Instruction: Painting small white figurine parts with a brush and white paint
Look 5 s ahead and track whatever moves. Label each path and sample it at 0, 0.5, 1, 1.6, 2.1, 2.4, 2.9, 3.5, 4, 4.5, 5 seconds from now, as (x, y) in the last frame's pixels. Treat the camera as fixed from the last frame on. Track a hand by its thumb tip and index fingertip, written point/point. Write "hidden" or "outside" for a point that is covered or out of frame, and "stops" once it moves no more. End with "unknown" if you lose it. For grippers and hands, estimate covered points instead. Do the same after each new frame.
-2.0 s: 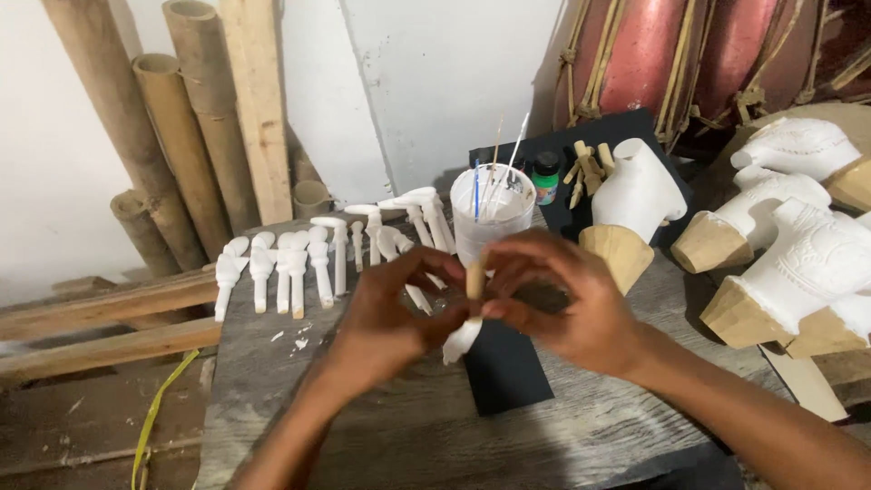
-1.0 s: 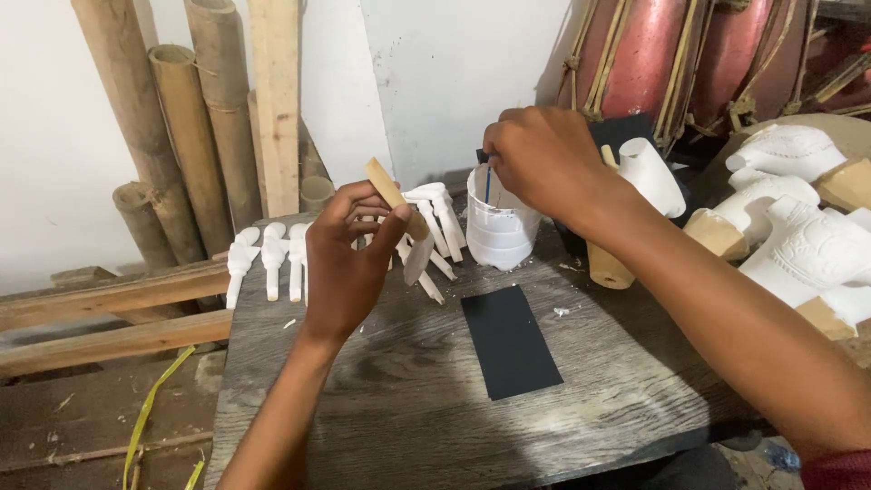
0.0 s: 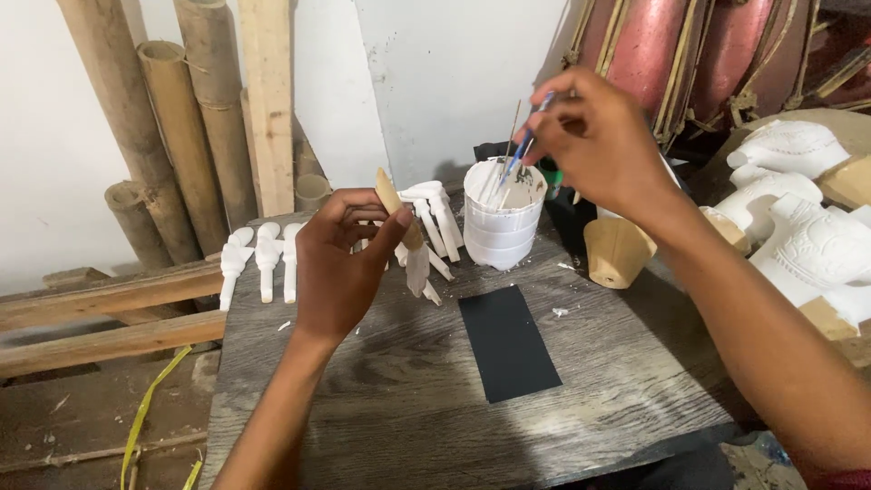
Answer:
carved wooden figurine arm with white hand: (406, 229) (412, 226) (430, 235) (443, 249) (444, 250) (439, 247) (438, 239) (450, 243) (449, 249) (438, 248) (436, 253)
blue-handled paintbrush: (521, 147) (555, 158) (567, 153) (583, 155) (587, 152) (588, 154) (595, 152) (582, 158) (533, 221) (536, 222) (535, 233)
left hand: (407, 215)/(395, 208) (413, 214)/(398, 189) (424, 213)/(413, 200) (430, 231)/(426, 227) (426, 227)/(420, 215) (418, 223)/(415, 219) (411, 217)/(407, 216) (424, 215)/(422, 211) (427, 219)/(428, 220) (418, 217)/(416, 217) (418, 220)/(415, 218)
right hand: (538, 122)/(535, 112) (568, 138)/(560, 130) (584, 140)/(602, 124) (599, 148)/(626, 136) (597, 149)/(626, 137) (597, 148)/(627, 137) (603, 145)/(632, 137) (600, 152)/(628, 143) (546, 221)/(567, 202) (547, 220)/(571, 201) (540, 234)/(560, 211)

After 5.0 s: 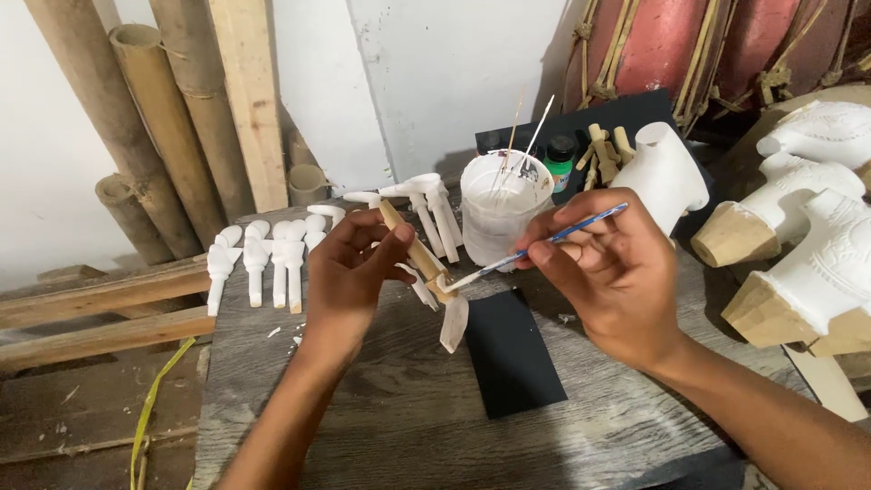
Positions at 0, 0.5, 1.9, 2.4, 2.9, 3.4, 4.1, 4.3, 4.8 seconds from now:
right hand: (540, 251)/(564, 224) (538, 252)/(564, 231) (543, 267)/(569, 245) (540, 265)/(566, 245) (539, 262)/(563, 241) (542, 264)/(569, 245) (547, 263)/(579, 240) (548, 260)/(576, 240) (543, 269)/(576, 248)

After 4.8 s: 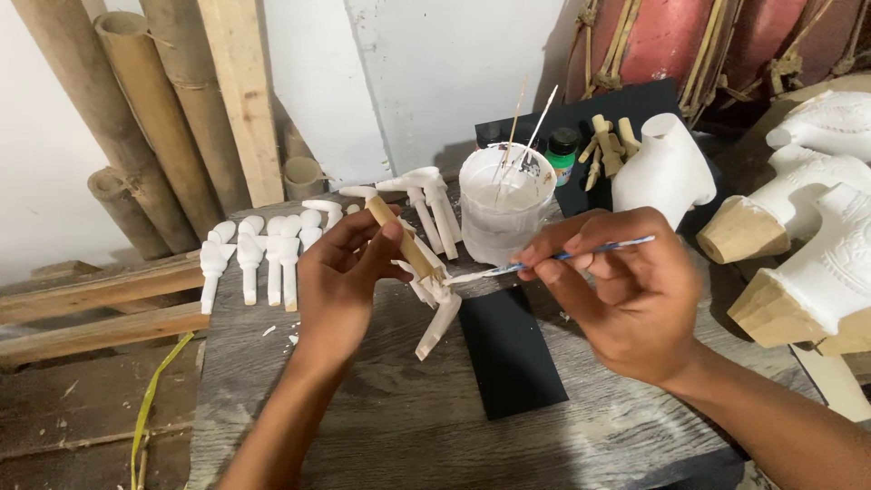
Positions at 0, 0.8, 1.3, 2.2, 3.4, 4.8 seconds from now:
right hand: (548, 271)/(583, 249) (550, 272)/(581, 256) (547, 268)/(576, 255) (546, 276)/(574, 266) (555, 279)/(588, 269) (555, 284)/(590, 276)

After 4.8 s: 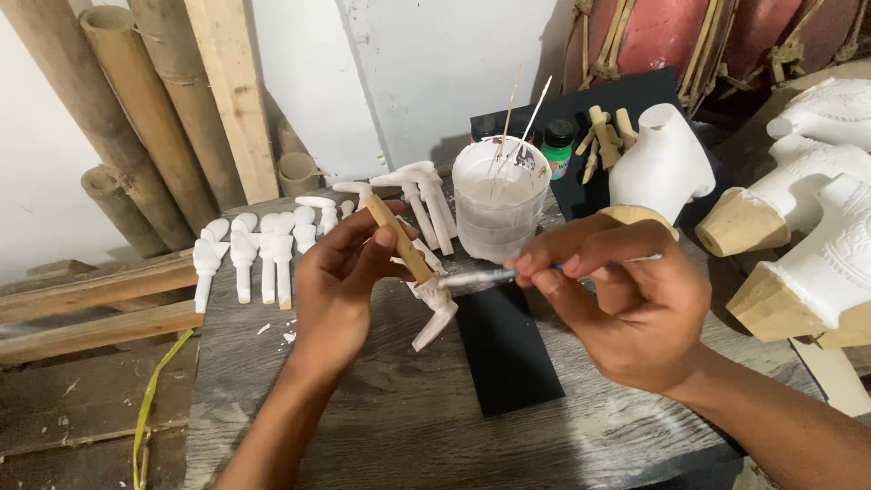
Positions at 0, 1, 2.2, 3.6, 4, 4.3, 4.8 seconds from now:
blue-handled paintbrush: (548, 269) (548, 257) (551, 273) (541, 276) (548, 274) (535, 283) (535, 281)
left hand: (389, 230)/(405, 212) (384, 227)/(399, 215) (380, 225)/(381, 224) (393, 232)/(381, 236) stops

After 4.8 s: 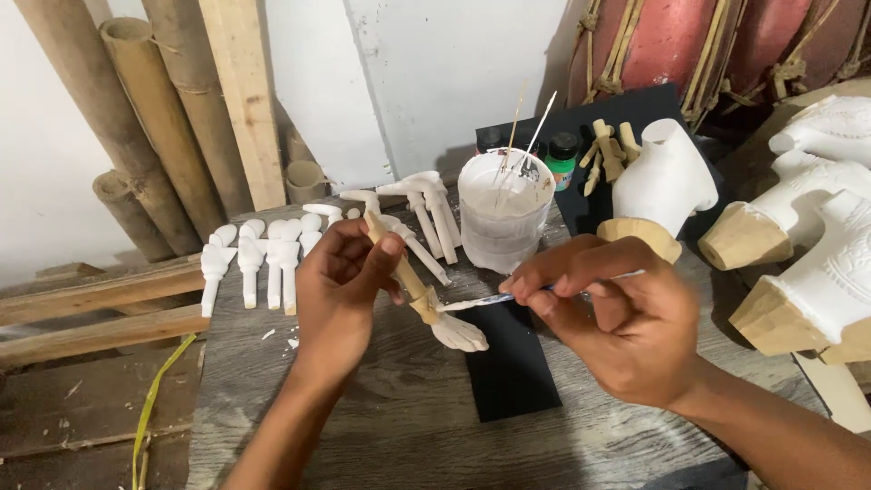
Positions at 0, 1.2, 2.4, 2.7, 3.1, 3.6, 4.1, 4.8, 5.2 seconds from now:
blue-handled paintbrush: (540, 291) (536, 287) (541, 309) (541, 296) (550, 290) (549, 293) (536, 314) (540, 296) (541, 310)
left hand: (395, 241)/(387, 243) (400, 241)/(392, 246) (394, 241)/(392, 245) (397, 243)/(401, 241) (396, 242)/(408, 240) (395, 240)/(402, 241) (409, 249)/(408, 251) stops
right hand: (542, 300)/(571, 290) (536, 306)/(572, 297) (537, 317)/(571, 310) (538, 312)/(575, 306) (547, 305)/(582, 301) (548, 309)/(583, 304) (538, 324)/(562, 320) (535, 316)/(574, 310) (538, 319)/(568, 314)

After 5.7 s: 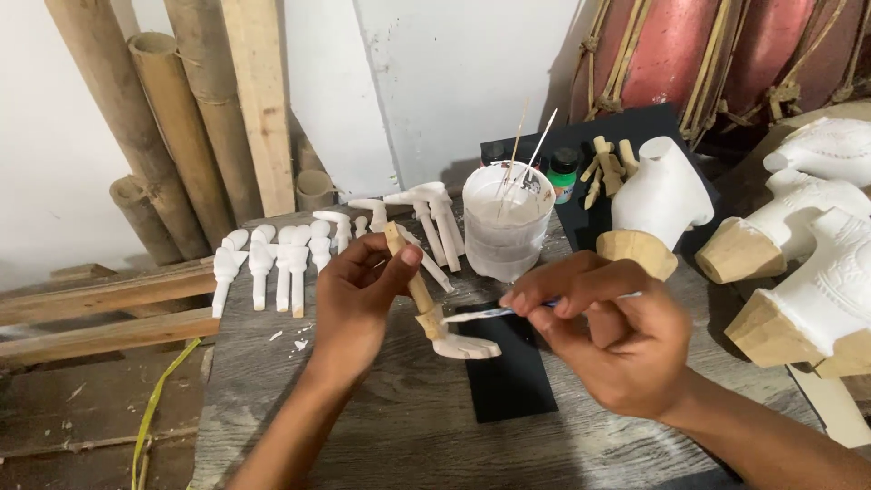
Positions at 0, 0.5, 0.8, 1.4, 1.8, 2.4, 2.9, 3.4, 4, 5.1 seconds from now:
carved wooden figurine arm with white hand: (422, 299) (422, 301) (419, 295) (418, 298) (418, 298) (413, 292) (418, 291) (404, 307) (414, 290) (424, 282)
blue-handled paintbrush: (540, 306) (549, 295) (550, 276) (545, 300) (535, 294) (544, 293) (545, 289) (542, 293) (552, 285) (544, 300)
left hand: (416, 255)/(417, 258) (414, 255)/(417, 256) (407, 251)/(414, 252) (413, 253)/(411, 258) (413, 248)/(410, 255) (408, 246)/(402, 258) (407, 248)/(407, 250) (427, 271)/(404, 268) (420, 264)/(396, 268) (411, 254)/(414, 248)
right hand: (539, 315)/(568, 313) (542, 310)/(567, 303) (551, 291)/(580, 282) (542, 308)/(568, 298) (535, 307)/(563, 298) (538, 306)/(570, 300) (542, 301)/(575, 292) (538, 302)/(567, 297) (543, 298)/(573, 289) (546, 311)/(572, 306)

